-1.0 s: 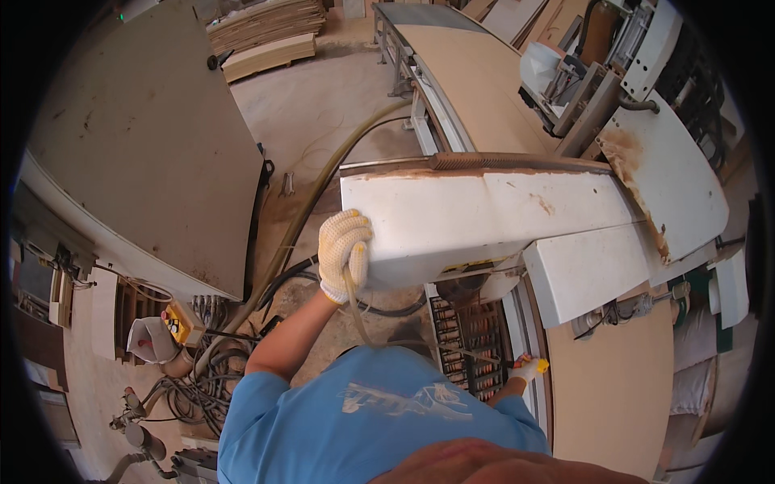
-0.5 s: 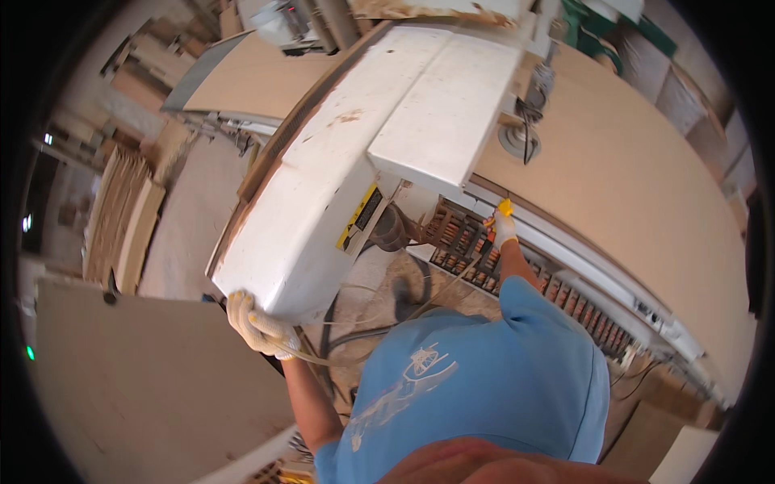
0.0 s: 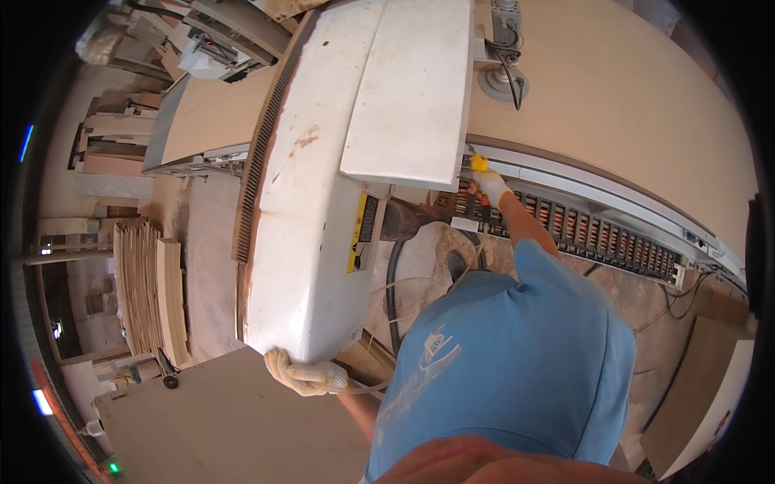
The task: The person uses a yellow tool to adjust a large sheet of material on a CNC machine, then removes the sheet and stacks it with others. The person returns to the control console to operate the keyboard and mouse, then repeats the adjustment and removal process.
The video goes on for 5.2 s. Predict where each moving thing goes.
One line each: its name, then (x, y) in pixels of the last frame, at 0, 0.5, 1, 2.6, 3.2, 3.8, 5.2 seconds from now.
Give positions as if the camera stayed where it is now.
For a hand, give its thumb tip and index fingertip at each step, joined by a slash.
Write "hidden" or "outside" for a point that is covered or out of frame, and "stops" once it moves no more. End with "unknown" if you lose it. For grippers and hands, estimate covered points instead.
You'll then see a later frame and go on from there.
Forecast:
yellow air blow gun: (478, 165) (499, 156) (472, 147) (476, 168) (467, 152) (461, 149) (411, 141)
thin translucent air hose: (367, 388) (411, 337) (437, 320) (458, 277) (388, 276) (401, 276) (374, 300)
left hand: (287, 371)/(279, 352) (282, 370)/(272, 352) (275, 366)/(264, 349) (288, 359)/(276, 342) (282, 358)/(269, 343) (285, 363)/(269, 347) (286, 341)/(260, 344)
right hand: (471, 172)/(470, 174) (485, 155)/(485, 154) (465, 145)/(463, 145) (469, 170)/(468, 174) (458, 153)/(456, 154) (451, 151)/(449, 152) (413, 153)/(413, 157)

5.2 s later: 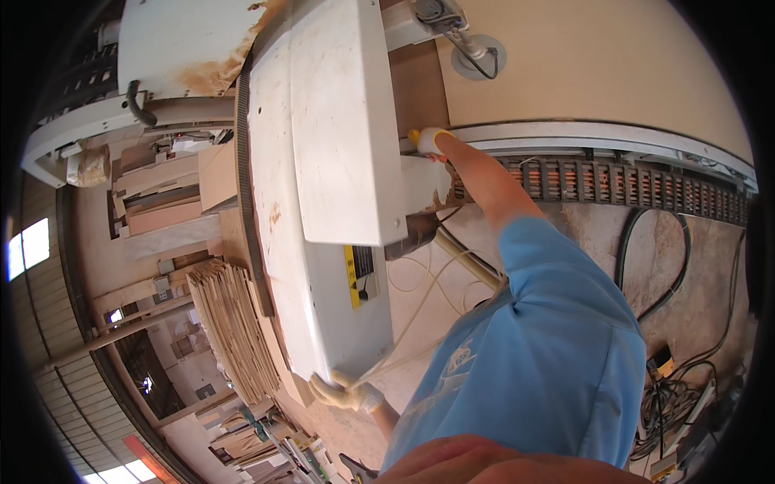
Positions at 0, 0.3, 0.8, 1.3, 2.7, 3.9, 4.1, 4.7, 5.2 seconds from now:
yellow air blow gun: (415, 137) (501, 153) (714, 272) (648, 303) (713, 324) hidden hidden hidden hidden
thin translucent air hose: (412, 317) (444, 358) (558, 324) (580, 338) (667, 319) hidden hidden hidden hidden
left hand: (331, 373)/(313, 377) (331, 373)/(313, 370) (516, 355)/(511, 353) (562, 340)/(561, 337) (710, 237)/(706, 236) unknown
right hand: (422, 149)/(424, 152) (499, 167)/(501, 172) (706, 274)/(704, 277) (647, 321)/(648, 321) (708, 339)/(707, 327) unknown

